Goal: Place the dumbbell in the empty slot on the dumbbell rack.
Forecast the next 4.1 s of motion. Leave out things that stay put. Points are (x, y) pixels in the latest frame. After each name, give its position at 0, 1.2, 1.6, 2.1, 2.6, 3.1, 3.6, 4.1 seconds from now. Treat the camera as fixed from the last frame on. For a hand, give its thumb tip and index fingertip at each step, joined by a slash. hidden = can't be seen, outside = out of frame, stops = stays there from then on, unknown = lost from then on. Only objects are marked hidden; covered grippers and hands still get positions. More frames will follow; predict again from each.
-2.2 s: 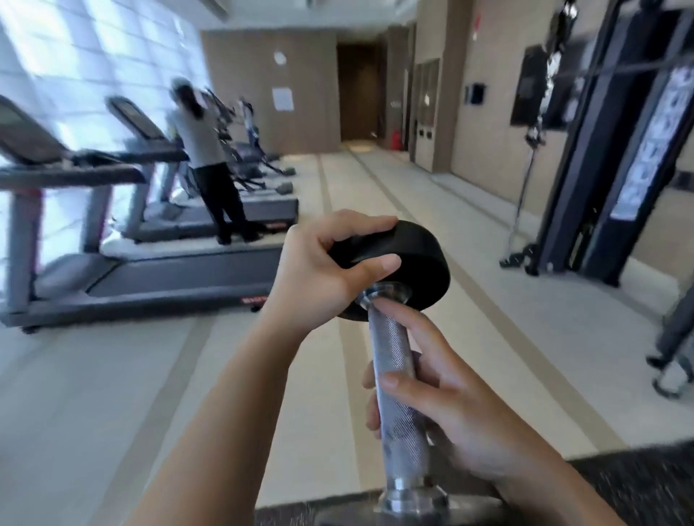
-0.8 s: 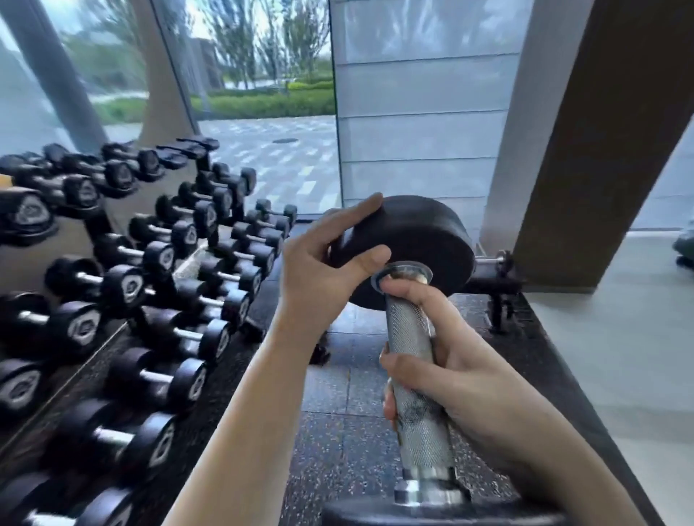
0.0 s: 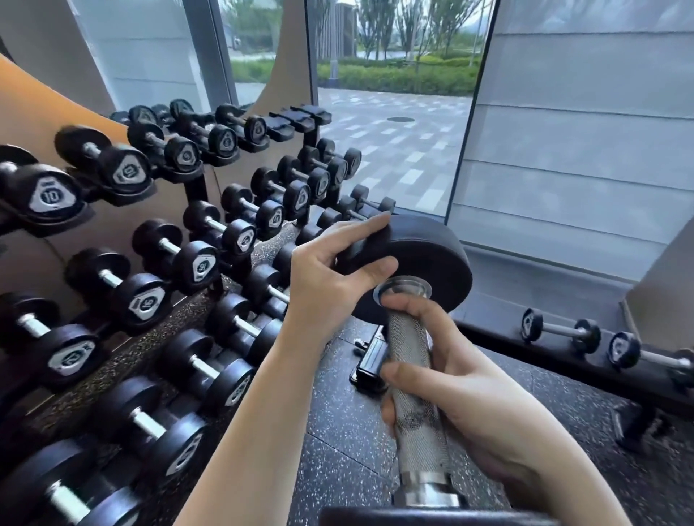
black dumbbell marked 4: (414, 396) (309, 162) (343, 136) (347, 124) (340, 112) (346, 108) (347, 95) (345, 98)
left hand: (398, 263)/(393, 216) (308, 128)/(305, 110) (341, 108)/(338, 95) (346, 103)/(345, 91) (340, 93)/(339, 84) (340, 92)/(338, 84) (335, 82)/(332, 75) (333, 86)/(330, 77)
right hand: (384, 377)/(372, 299) (295, 156)/(294, 133) (332, 132)/(332, 113) (338, 121)/(338, 106) (333, 109)/(332, 95) (339, 105)/(336, 94) (339, 95)/(335, 85) (337, 98)/(333, 88)

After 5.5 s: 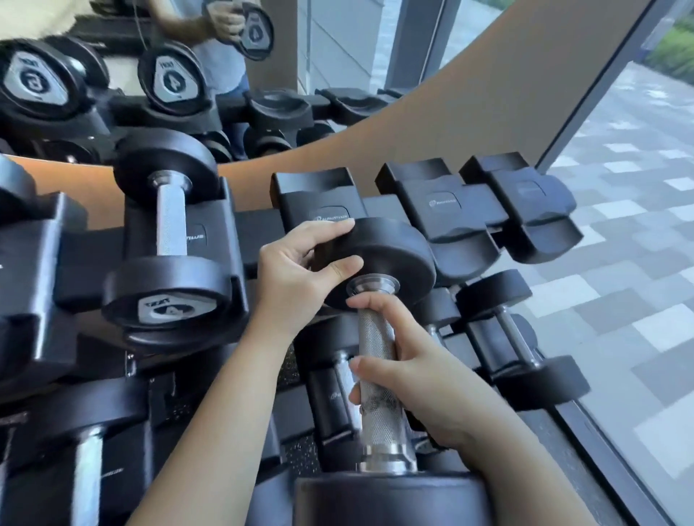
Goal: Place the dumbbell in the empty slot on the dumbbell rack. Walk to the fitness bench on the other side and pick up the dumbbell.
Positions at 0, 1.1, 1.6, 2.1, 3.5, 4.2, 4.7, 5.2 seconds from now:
black dumbbell marked 4: (380, 380) (348, 221) (335, 213) (335, 207) stops
left hand: (363, 260)/(357, 220) (326, 153)/(314, 118) (302, 158)/(293, 127) (317, 188)/(306, 161) (341, 260)/(347, 225) (336, 298)/(347, 269) (342, 422)/(350, 379) outside
right hand: (347, 359)/(338, 305) (329, 210)/(319, 175) (317, 205)/(305, 181) (334, 214)/(326, 191) (372, 259)/(369, 229) (381, 302)/(386, 256) (387, 436)/(397, 381) outside

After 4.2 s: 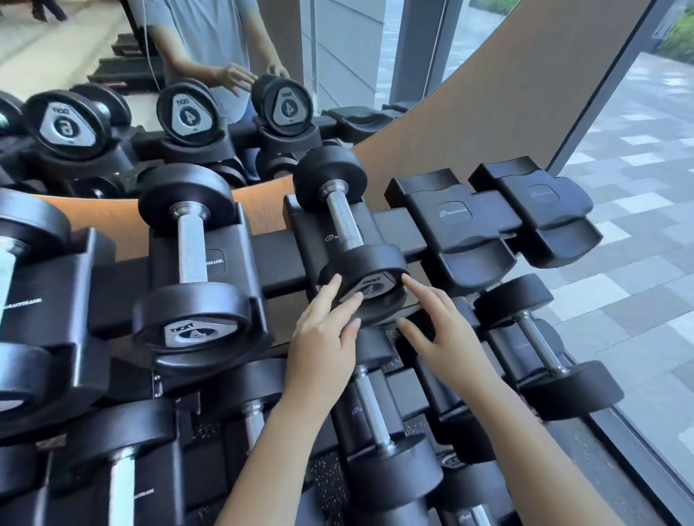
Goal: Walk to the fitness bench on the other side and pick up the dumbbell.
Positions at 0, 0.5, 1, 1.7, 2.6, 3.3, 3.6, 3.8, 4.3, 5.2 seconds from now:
left hand: (352, 317)/(361, 289) (364, 445)/(369, 400) outside unknown
right hand: (397, 319)/(399, 273) (411, 459)/(418, 401) outside unknown

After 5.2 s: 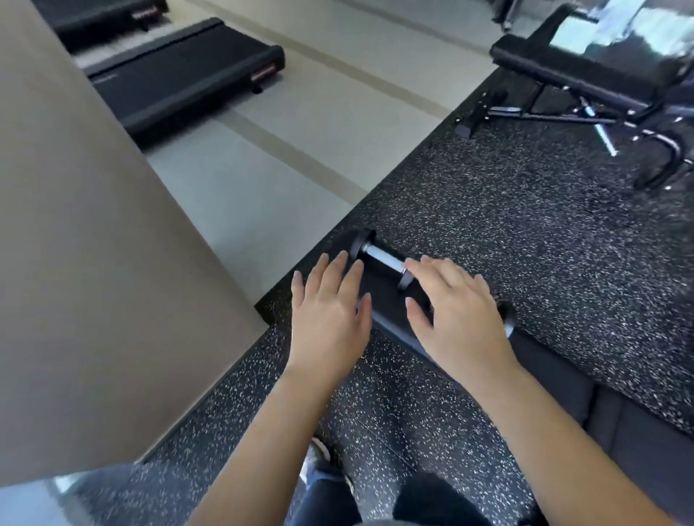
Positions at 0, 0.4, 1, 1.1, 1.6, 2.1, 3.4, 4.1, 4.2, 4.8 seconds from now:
small black dumbbell marked 2: (384, 258) (384, 258) (384, 258) (384, 258) (384, 258) (383, 258) (372, 244) (396, 170) (404, 169) (485, 228)
left hand: (364, 296)/(353, 267) (363, 235)/(361, 214) (370, 207)/(366, 195) (370, 212)/(367, 201) (364, 234)/(362, 225) (366, 249)/(368, 231) (369, 210)/(377, 202) (420, 114)/(430, 95) (433, 110)/(445, 89) (585, 158)/(626, 133)
right hand: (410, 302)/(411, 263) (413, 241)/(419, 215) (397, 208)/(401, 199) (393, 217)/(395, 211) (378, 245)/(379, 235) (377, 257)/(371, 243) (366, 241)/(374, 219) (382, 163)/(402, 124) (388, 160)/(412, 120) (466, 198)/(533, 159)

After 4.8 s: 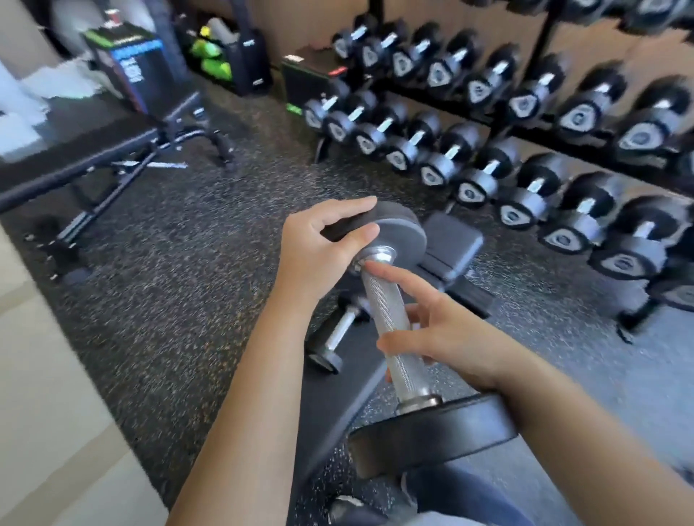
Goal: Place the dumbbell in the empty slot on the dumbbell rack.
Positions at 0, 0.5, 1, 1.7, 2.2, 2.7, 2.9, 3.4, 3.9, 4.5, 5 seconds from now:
small black dumbbell marked 2: (395, 329) outside outside outside outside outside outside outside outside outside outside
left hand: (374, 227)/(374, 192) outside outside outside outside outside outside outside outside outside outside
right hand: (380, 347)/(357, 267) outside outside outside outside outside outside outside outside outside outside

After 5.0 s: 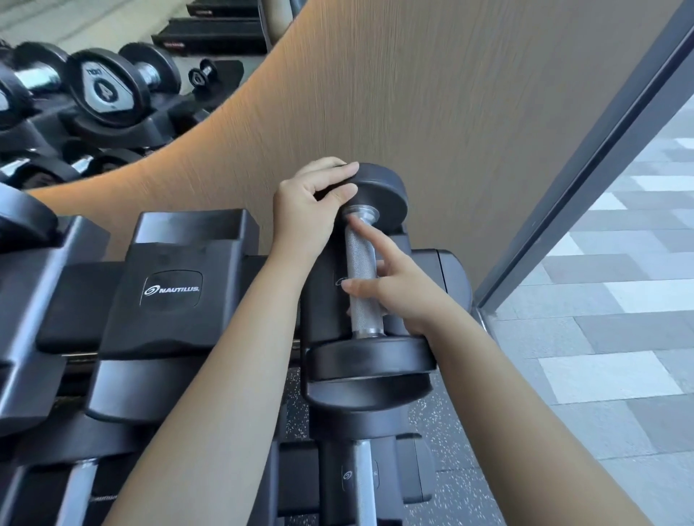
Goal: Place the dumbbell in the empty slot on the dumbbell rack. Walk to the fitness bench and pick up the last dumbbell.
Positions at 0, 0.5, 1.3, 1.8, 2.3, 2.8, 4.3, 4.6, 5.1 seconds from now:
small black dumbbell marked 2: (363, 277) (363, 273) (373, 292) (365, 289) (368, 289) (376, 284) (380, 313) stops
left hand: (350, 188)/(351, 157) (350, 194)/(351, 160) (371, 365)/(368, 326) (345, 363)/(343, 328) (335, 364)/(335, 339) (347, 360)/(350, 320) outside outside unknown
right hand: (339, 283)/(344, 212) (340, 275)/(345, 211) (398, 372)/(396, 329) (400, 369)/(398, 328) (399, 363)/(391, 323) (417, 361)/(411, 320) outside outside unknown

